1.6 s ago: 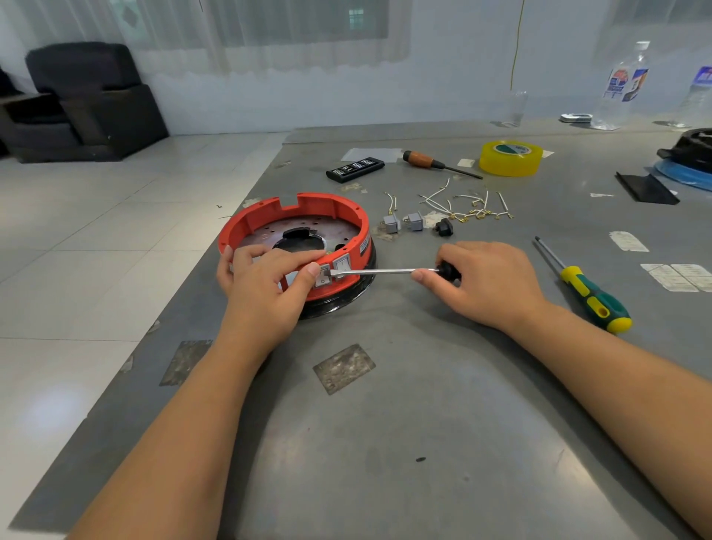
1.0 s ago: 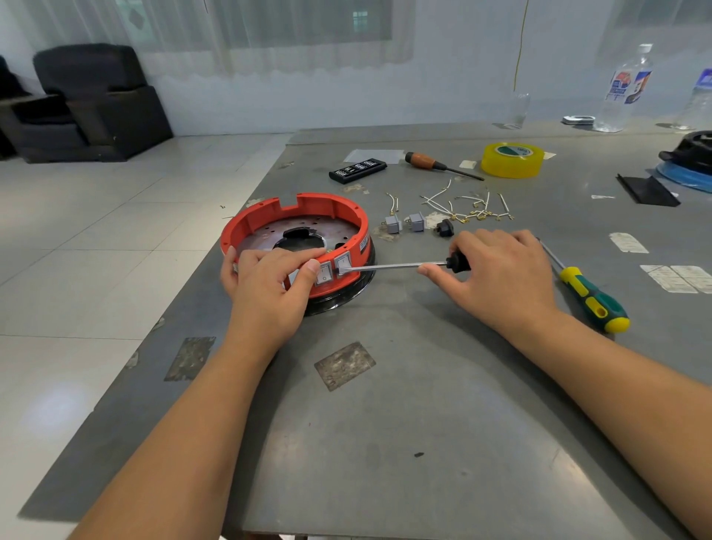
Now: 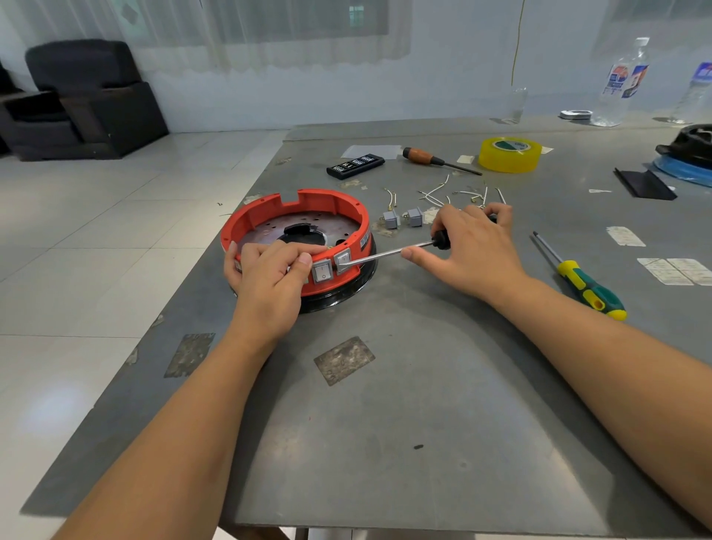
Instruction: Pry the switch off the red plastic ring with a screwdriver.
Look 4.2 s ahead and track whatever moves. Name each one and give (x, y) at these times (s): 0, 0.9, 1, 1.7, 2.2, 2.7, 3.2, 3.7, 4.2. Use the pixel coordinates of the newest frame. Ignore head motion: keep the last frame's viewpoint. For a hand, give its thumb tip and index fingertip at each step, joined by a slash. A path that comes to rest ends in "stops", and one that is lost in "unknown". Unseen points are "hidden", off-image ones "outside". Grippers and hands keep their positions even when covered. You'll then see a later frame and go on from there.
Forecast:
teal and black screwdriver: (438, 241) (433, 236) (441, 242) (440, 255) (422, 241) (407, 237) (435, 251) (446, 278) (397, 302)
left hand: (296, 249)/(322, 245) (314, 253)/(324, 243) stops
right hand: (403, 243)/(440, 241) (402, 240)/(434, 237) (408, 244)/(444, 244) (403, 256)/(441, 256) (392, 246)/(419, 244) (382, 246)/(406, 238) (405, 254)/(435, 256) (415, 279)/(450, 284) (362, 308)/(397, 298)

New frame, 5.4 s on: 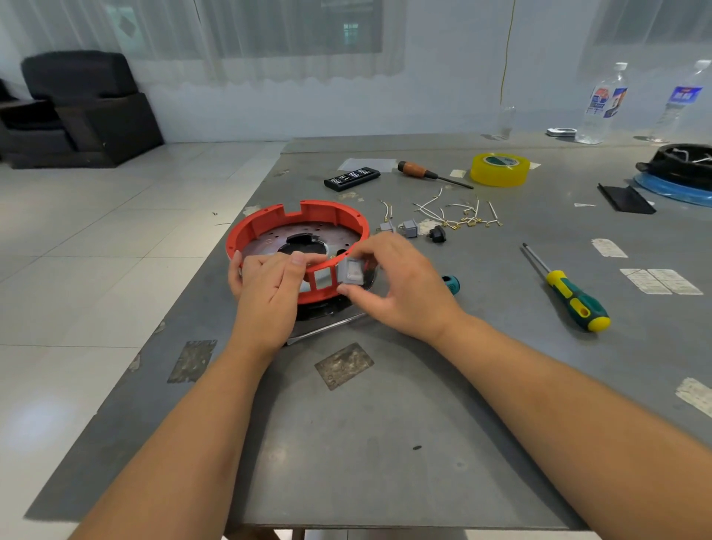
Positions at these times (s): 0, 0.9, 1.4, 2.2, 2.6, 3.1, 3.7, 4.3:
red plastic ring with black metal base: (299, 252) (287, 245) (285, 245) (287, 248) (290, 252) (290, 256) (291, 257) (297, 258)
teal and black screwdriver: (384, 310) (384, 310) (384, 310) (394, 307) (418, 297) (433, 284) (434, 269) (424, 268)
small gray switch: (352, 272) (363, 226) (367, 229) stops
left hand: (288, 249)/(326, 252) (300, 262)/(311, 260) (297, 260)/(314, 251) (323, 260)/(320, 245) (314, 264)/(319, 250) (299, 273)/(312, 260) (299, 272)/(310, 258) (289, 264)/(310, 258)
right hand: (344, 284)/(355, 255) (361, 230)/(368, 214) (361, 238)/(368, 215) (370, 317)/(390, 304) (395, 299)/(410, 297) (412, 278)/(431, 285) (409, 270)/(435, 270) (401, 270)/(425, 271)

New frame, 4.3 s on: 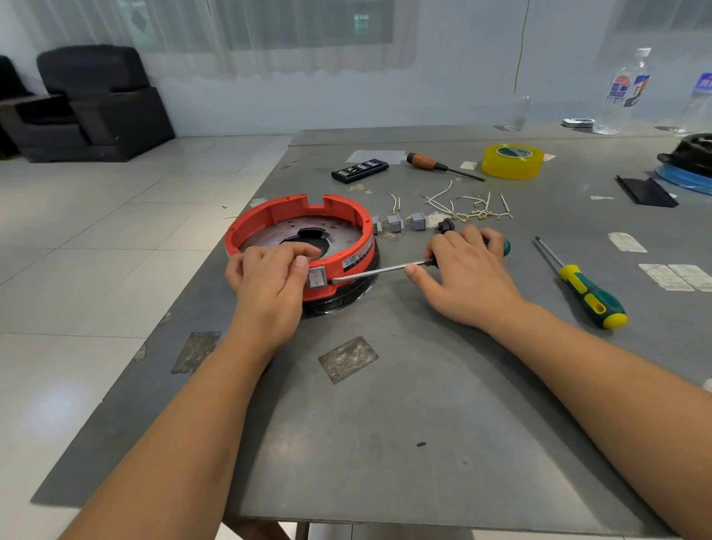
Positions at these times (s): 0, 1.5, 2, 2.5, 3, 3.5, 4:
teal and black screwdriver: (432, 261) (427, 251) (439, 252) (423, 241) (411, 232) (436, 257) (437, 259)
left hand: (293, 255)/(315, 250) (306, 270)/(323, 252) (313, 266)/(325, 248) (314, 264)/(323, 252) (316, 266)/(325, 249) (309, 263)/(325, 250) (313, 260)/(325, 250)
right hand: (408, 263)/(432, 264) (402, 252)/(429, 254) (409, 251)/(441, 257) (390, 244)/(424, 244) (383, 241)/(409, 235) (399, 260)/(440, 262) (399, 262)/(440, 265)

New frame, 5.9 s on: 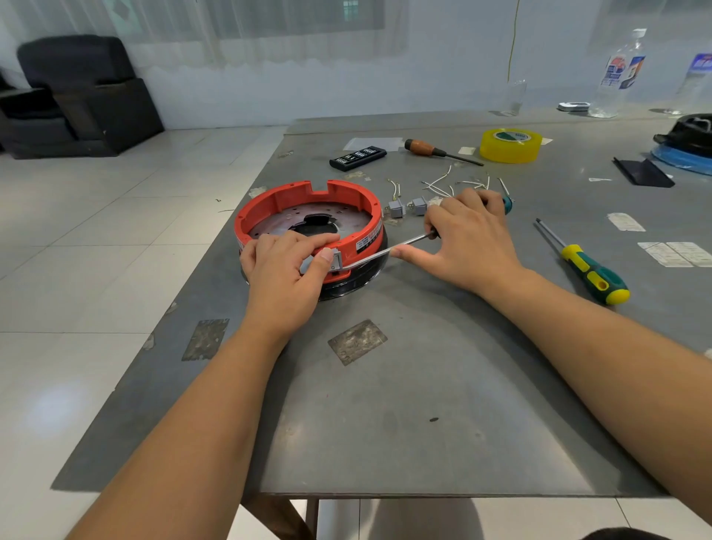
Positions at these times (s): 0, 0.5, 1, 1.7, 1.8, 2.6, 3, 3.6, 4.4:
red plastic ring with black metal base: (310, 235) (311, 233) (311, 233) (310, 234) (310, 234) (310, 233) (307, 224) (311, 226) (287, 226)
teal and black screwdriver: (431, 234) (418, 217) (416, 222) (456, 259) (458, 262) (408, 286) (430, 267) stops
small gray switch: (334, 261) (334, 261) (334, 261) (334, 261) (334, 261) (334, 261) (338, 264) (348, 261) (390, 206)
left hand: (321, 245)/(334, 230) (321, 243)/(334, 233) (322, 244)/(335, 236) (322, 244)/(334, 235) (323, 244)/(333, 235) (326, 244)/(332, 232) (333, 249)/(328, 215) (300, 231)/(332, 229) (305, 238)/(309, 242)
right hand: (393, 245)/(438, 237) (384, 238)/(422, 219) (384, 242)/(418, 225) (413, 259)/(456, 268) (415, 265)/(455, 270) (367, 290)/(390, 262) (336, 273)/(334, 245) (342, 276)/(349, 245) (386, 218)/(391, 198)

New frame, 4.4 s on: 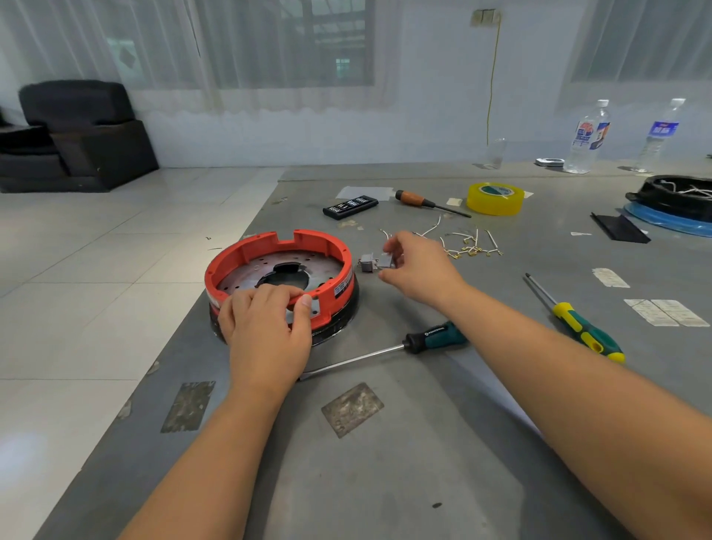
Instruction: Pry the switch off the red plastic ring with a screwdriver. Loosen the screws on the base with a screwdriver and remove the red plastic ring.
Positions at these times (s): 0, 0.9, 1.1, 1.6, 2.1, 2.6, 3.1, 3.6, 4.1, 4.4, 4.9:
red plastic ring with black metal base: (281, 283) (269, 281) (270, 282) (276, 286) (276, 284) (278, 282) (303, 259) (347, 226) (361, 232) (375, 226) (354, 237)
teal and black screwdriver: (414, 343) (414, 343) (414, 343) (434, 349) (499, 282) (499, 294) (504, 301) (509, 308) stops
small gray switch: (384, 261) (349, 260) (353, 263) (353, 263) (353, 263) (353, 263) hidden hidden hidden hidden hidden
left hand: (299, 295)/(303, 298) (300, 300)/(294, 295) (301, 301)/(293, 295) (302, 306)/(294, 297) (311, 312)/(295, 297) (321, 330)/(296, 293) (332, 319)/(306, 285) (323, 282)/(303, 253) (275, 272)/(322, 265) (376, 302)/(348, 273) (357, 313)/(361, 296)
right hand: (380, 273)/(385, 252) (351, 266)/(357, 246) (372, 297)/(374, 292) (406, 344)/(406, 340) (489, 279)/(496, 291) (486, 295)/(508, 295) (440, 293)/(455, 276) (373, 291)/(376, 267) (406, 297)/(400, 280) (418, 291)/(412, 275) (403, 287)/(399, 285)

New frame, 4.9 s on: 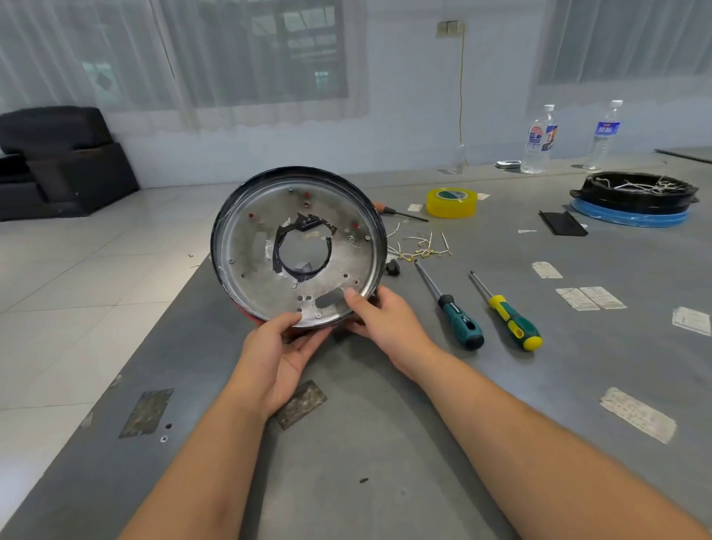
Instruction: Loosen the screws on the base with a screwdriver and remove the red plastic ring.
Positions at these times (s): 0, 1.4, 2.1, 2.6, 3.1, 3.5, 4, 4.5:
red plastic ring with black metal base: (298, 248) (295, 246) (281, 233) (243, 229) (236, 232) (244, 229) (276, 229) (268, 229)
yellow and green screwdriver: (505, 312) (448, 269) (361, 307) (336, 317) (329, 325) (328, 325) (335, 324) (326, 323)
left hand: (304, 317)/(310, 302) (303, 316)/(267, 298) (279, 305)/(253, 279) (257, 294)/(235, 283) (248, 295)/(230, 288) (251, 294)/(230, 286) (258, 289)/(228, 273) (257, 290)/(226, 276)
right hand: (345, 291)/(344, 289) (443, 267)/(442, 243) (357, 303)/(346, 288) (337, 315)/(326, 311) (331, 325)/(331, 325) (330, 323)/(331, 324) (335, 321)/(338, 325) (329, 329)/(331, 318)

